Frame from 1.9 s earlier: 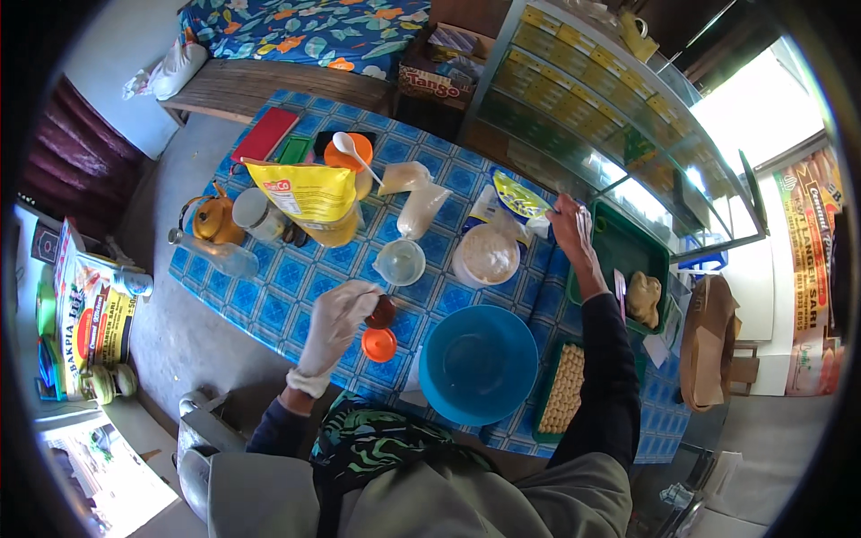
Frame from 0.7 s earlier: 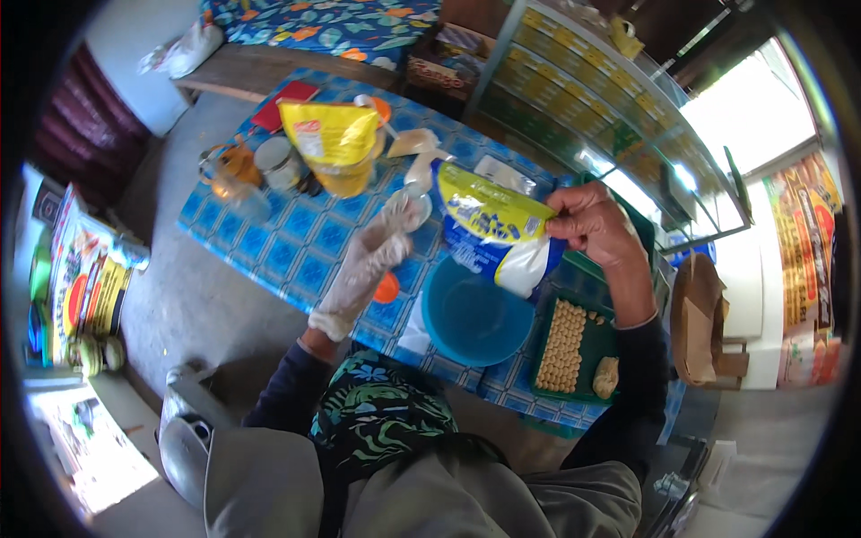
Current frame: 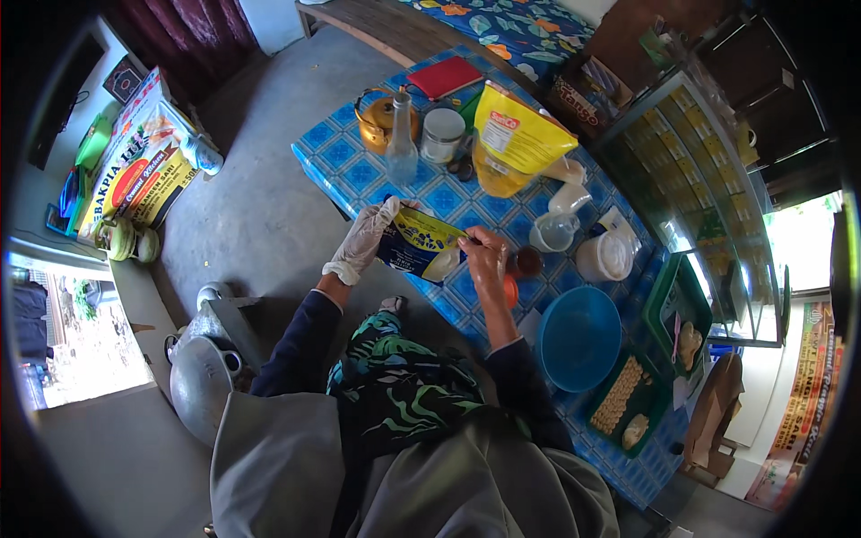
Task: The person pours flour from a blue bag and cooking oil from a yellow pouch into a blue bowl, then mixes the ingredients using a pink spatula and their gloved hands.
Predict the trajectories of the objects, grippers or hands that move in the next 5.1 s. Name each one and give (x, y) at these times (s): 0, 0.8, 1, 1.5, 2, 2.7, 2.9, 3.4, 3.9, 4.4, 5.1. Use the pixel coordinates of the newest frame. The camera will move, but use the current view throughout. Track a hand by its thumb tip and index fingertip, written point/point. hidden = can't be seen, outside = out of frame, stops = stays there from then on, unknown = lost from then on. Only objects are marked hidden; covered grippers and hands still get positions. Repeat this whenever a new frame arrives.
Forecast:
blue and yellow flour bag: (421, 243) (405, 230) (405, 230) (405, 226) (406, 219) (429, 224) (426, 222) (429, 218) (423, 224) (424, 220) (418, 216)
black-handled scissors: (464, 160) (464, 160) (460, 166) (459, 195) (446, 236) (471, 209) (463, 208) (458, 188) (466, 194) (478, 222) (472, 253)
left hand: (396, 200)/(417, 210) (341, 232)/(352, 241) (359, 255)/(370, 258) (381, 256)/(383, 259) (394, 231)/(393, 226) (446, 199)/(460, 170) (449, 184)/(454, 162) (419, 254)/(425, 216) (399, 228)/(408, 221) (388, 217)/(398, 209) (427, 223)/(440, 216)
right hand: (459, 237)/(461, 237) (458, 185)/(456, 169) (452, 191)/(452, 179) (463, 217)/(470, 219) (444, 253)/(446, 252) (455, 221)/(463, 219) (447, 221)/(454, 220) (443, 209)/(452, 210) (444, 212)/(451, 213) (457, 235)/(465, 239) (455, 279)/(462, 279)

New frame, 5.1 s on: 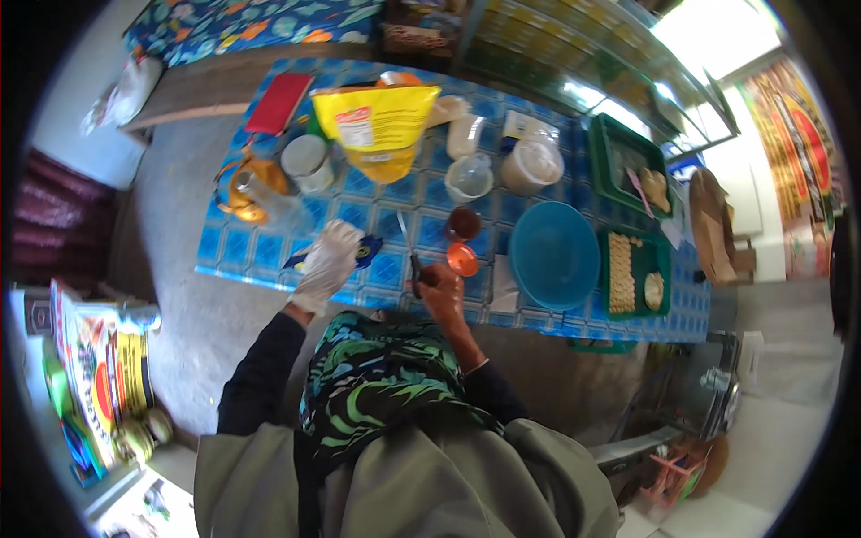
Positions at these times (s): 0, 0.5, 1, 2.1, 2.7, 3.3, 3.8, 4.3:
blue and yellow flour bag: (343, 252) (354, 257) (373, 257) (373, 262) (374, 257) (372, 254) (367, 254) (363, 243)
black-handled scissors: (412, 256) (448, 287) (455, 277) (412, 269) (412, 257) (396, 260) (382, 259) (379, 256)
left hand: (355, 253)/(362, 240) (373, 264)/(382, 258) (375, 246)/(379, 244) (383, 252)/(385, 248) (390, 242)/(394, 232) (396, 234)/(395, 223) (382, 229)/(373, 227) (371, 193)/(371, 189)
right hand: (413, 282)/(419, 277) (454, 310)/(464, 300) (472, 291)/(473, 268) (428, 287)/(437, 270) (430, 273)/(439, 255) (403, 267)/(417, 249) (386, 275)/(399, 262) (370, 274)/(394, 268)

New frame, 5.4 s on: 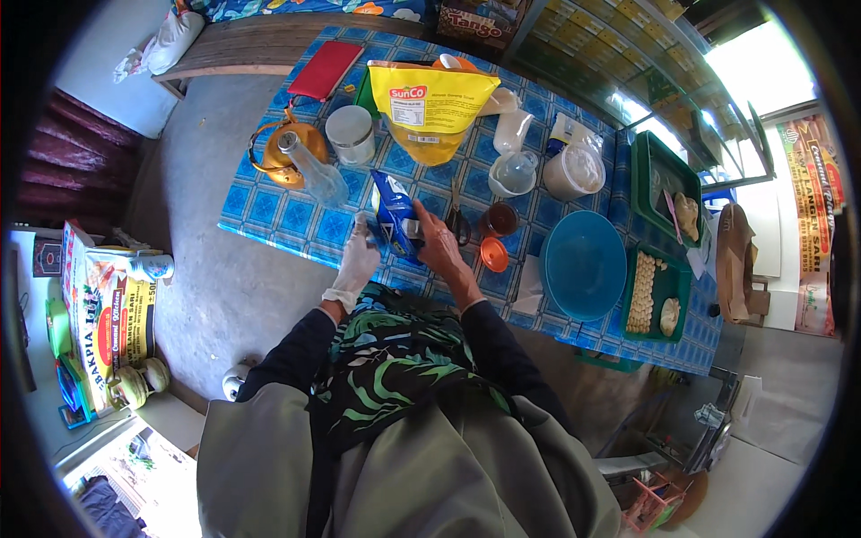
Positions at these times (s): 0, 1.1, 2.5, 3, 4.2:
blue and yellow flour bag: (396, 217) (459, 254) (627, 283) (614, 286) (599, 271)
left hand: (381, 242)/(375, 217) (434, 221)/(453, 232) (624, 294)/(626, 283) (618, 298)/(620, 281) (599, 281)/(602, 271)
right hand: (428, 241)/(423, 209) (476, 278)/(465, 239) (633, 292)/(638, 289) (610, 289)/(610, 281) (622, 316)/(619, 320)

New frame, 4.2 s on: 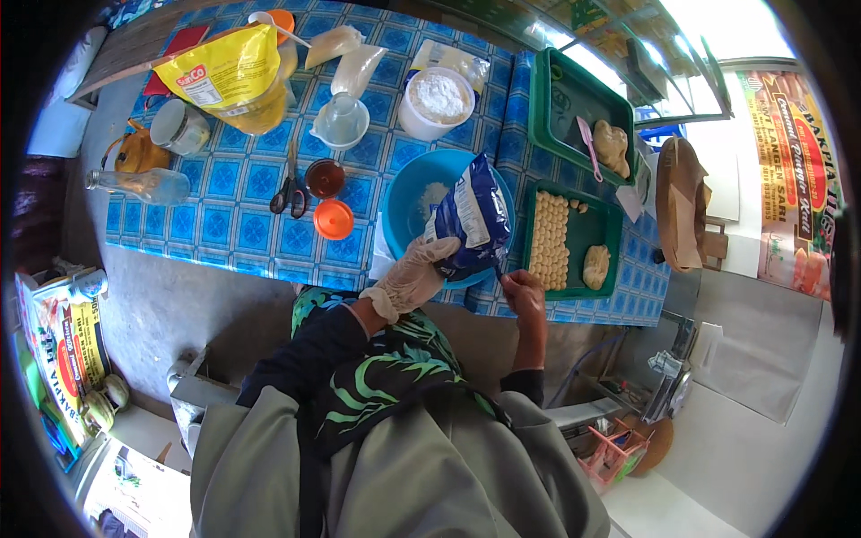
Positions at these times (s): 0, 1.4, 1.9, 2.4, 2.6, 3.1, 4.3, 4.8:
blue and yellow flour bag: (470, 222) (494, 273) (491, 267) (501, 268) (502, 269) (510, 272) (497, 271) (494, 252)
left hand: (453, 240)/(467, 223) (485, 257)/(500, 251) (486, 252)/(500, 250) (490, 250)/(505, 248) (489, 249)/(506, 247) (473, 245)/(504, 244) (500, 281)/(497, 214) (452, 204)/(471, 182)
right hand: (516, 274)/(512, 280) (513, 247)/(512, 242) (496, 265)/(500, 244) (510, 260)/(516, 242) (512, 260)/(519, 245) (523, 262)/(540, 251) (518, 289)/(513, 271) (509, 279)/(511, 259)

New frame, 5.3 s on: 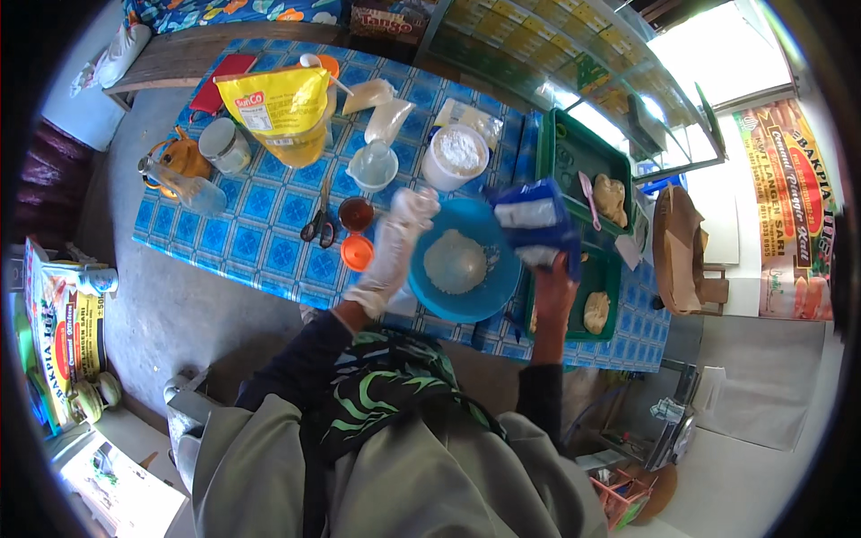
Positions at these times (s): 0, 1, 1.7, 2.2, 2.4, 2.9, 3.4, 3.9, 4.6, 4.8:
blue and yellow flour bag: (537, 226) (492, 176) stops
small clear jar: (226, 147) (226, 147) (219, 149) (262, 228) (268, 243) (271, 251) (274, 245) stops
round whitish jar lid: (217, 137) (217, 137) (217, 138) (262, 221) (268, 235) (258, 241) (264, 234) (280, 236) (284, 190) (297, 184)
left hand: (416, 204)/(429, 207) (241, 291)/(260, 284) (188, 306)/(208, 298) (273, 270)/(238, 237) (293, 266)/(260, 222) stops
right hand: (554, 251)/(555, 239) (509, 179)/(517, 179) (223, 152)/(204, 131) (257, 241)/(254, 198) (257, 262)/(262, 215) (272, 254)/(248, 257) (273, 261)/(246, 234) (275, 221)/(266, 207) (277, 225)/(263, 180) (291, 207)/(284, 171)

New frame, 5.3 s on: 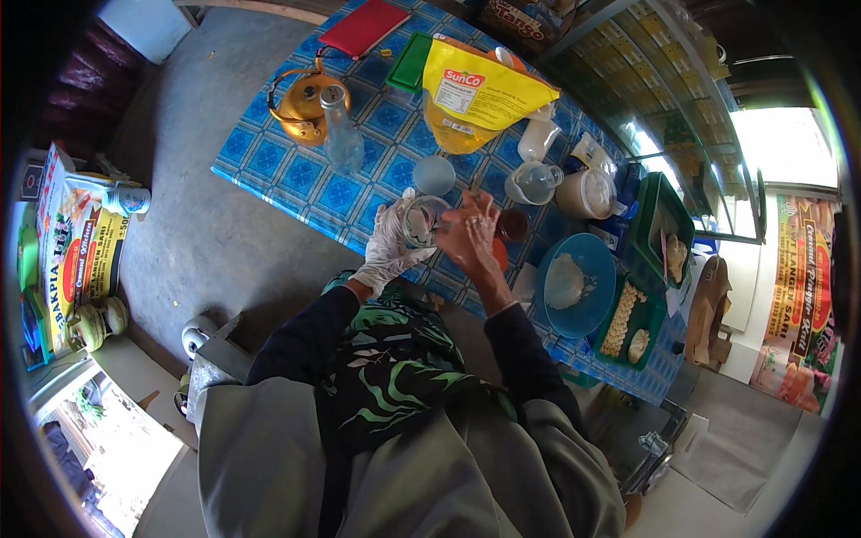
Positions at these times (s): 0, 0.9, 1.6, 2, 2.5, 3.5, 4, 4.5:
small pink and clear sachet: hidden (470, 241) (589, 307) (596, 306) (600, 298) (604, 294) (597, 294) (606, 303)
left hand: (431, 252)/(411, 198) (413, 256)/(388, 210) (576, 305)/(583, 308) (589, 321)/(597, 317) (591, 328)/(604, 309) (592, 314)/(596, 301) (571, 320)/(576, 309) (544, 319)/(550, 321)
right hand: (445, 228)/(443, 218) (489, 243)/(496, 243) (595, 323)/(595, 316) (593, 317)/(594, 319) (594, 311)/(596, 315) stops

